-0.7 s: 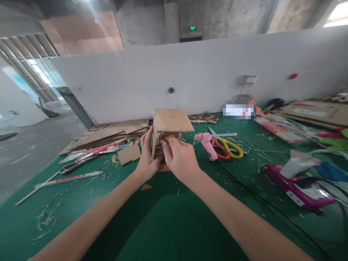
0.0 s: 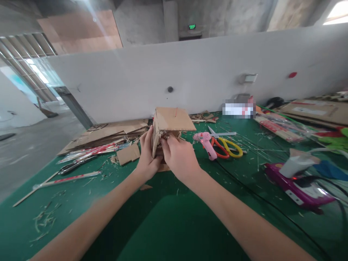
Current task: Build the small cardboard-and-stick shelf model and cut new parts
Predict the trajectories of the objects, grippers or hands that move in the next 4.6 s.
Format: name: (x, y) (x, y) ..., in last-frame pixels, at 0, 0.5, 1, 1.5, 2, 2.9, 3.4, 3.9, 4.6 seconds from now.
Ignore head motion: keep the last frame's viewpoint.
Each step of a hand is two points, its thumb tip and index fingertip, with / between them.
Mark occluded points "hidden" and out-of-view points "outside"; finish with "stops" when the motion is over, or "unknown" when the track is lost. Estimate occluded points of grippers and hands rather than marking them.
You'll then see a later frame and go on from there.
cardboard-and-stick shelf model: (170, 133) (171, 133) (165, 136) (159, 138) (165, 139) (160, 139) (157, 135) (159, 137) (160, 137)
short wooden stick: hidden hidden (176, 129) hidden hidden hidden (197, 137) (189, 134) (185, 131)
right hand: (162, 139)/(162, 140) (166, 138)/(164, 142) (173, 134)/(171, 139) (171, 143)/(169, 138) (176, 136)/(176, 132) (172, 144)/(172, 139) (189, 126)/(178, 133) (172, 127)/(175, 139) (174, 127)/(174, 140)

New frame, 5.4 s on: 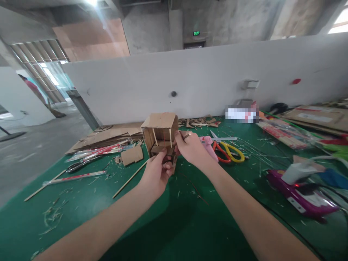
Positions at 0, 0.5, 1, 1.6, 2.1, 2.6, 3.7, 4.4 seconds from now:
cardboard-and-stick shelf model: (160, 138) (161, 136) (159, 136) (164, 134) (165, 136) (172, 143) (173, 143) (169, 142)
short wooden stick: (186, 136) (184, 136) (186, 138) (191, 140) (186, 151) (181, 160) hidden hidden
right hand: (175, 132)/(176, 145) (175, 137)/(173, 145) (173, 135)/(172, 144) (178, 141)/(177, 146) (174, 149)/(169, 150) (182, 162)/(180, 167) (177, 158)/(173, 162) (175, 159)/(172, 158)

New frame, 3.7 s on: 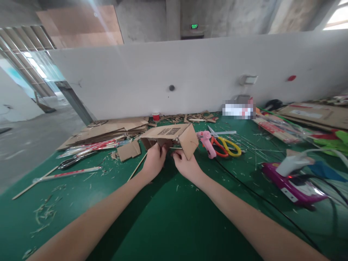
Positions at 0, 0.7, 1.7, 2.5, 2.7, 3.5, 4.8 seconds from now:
cardboard-and-stick shelf model: (171, 138) (167, 137) (168, 137) (168, 137) (167, 138) (164, 135) (167, 139)
left hand: (164, 146)/(164, 151) (160, 144)/(161, 147) (160, 142)/(158, 149) (162, 143)/(160, 148) (163, 144)/(160, 149) (159, 141)/(159, 145) (160, 143)/(159, 149)

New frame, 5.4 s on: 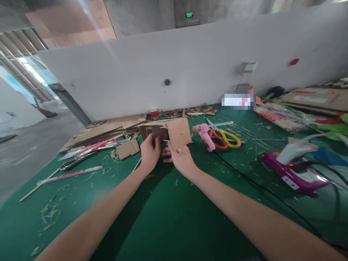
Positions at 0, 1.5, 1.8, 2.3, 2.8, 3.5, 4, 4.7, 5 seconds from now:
cardboard-and-stick shelf model: (166, 133) (158, 125) (158, 127) (161, 128) (161, 129) (166, 133) (158, 126) stops
short wooden stick: hidden (173, 145) (173, 146) (172, 145) (172, 146) (165, 145) (161, 145) (166, 144) (167, 144)
left hand: (158, 136)/(156, 144) (153, 135)/(154, 140) (154, 136)/(154, 141) (158, 137)/(157, 141) (159, 139)/(158, 142) (159, 141)/(159, 144) (153, 134)/(152, 138) stops
right hand: (166, 145)/(163, 145) (168, 145)/(164, 142) (168, 146)/(164, 143) (169, 147)/(164, 145) (169, 147)/(164, 145) (166, 147)/(162, 143) (164, 157)/(160, 146) (168, 149)/(161, 144) (168, 148)/(162, 144)

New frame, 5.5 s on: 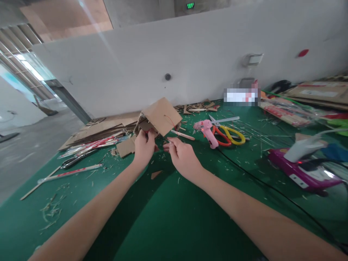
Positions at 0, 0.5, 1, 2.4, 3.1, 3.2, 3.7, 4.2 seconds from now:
cardboard-and-stick shelf model: (158, 120) (163, 126) stops
left hand: (153, 129)/(153, 135) (156, 132)/(155, 137) (156, 133)/(155, 138) (160, 140)/(161, 142) stops
right hand: (170, 145)/(164, 140) (171, 146)/(167, 150) stops

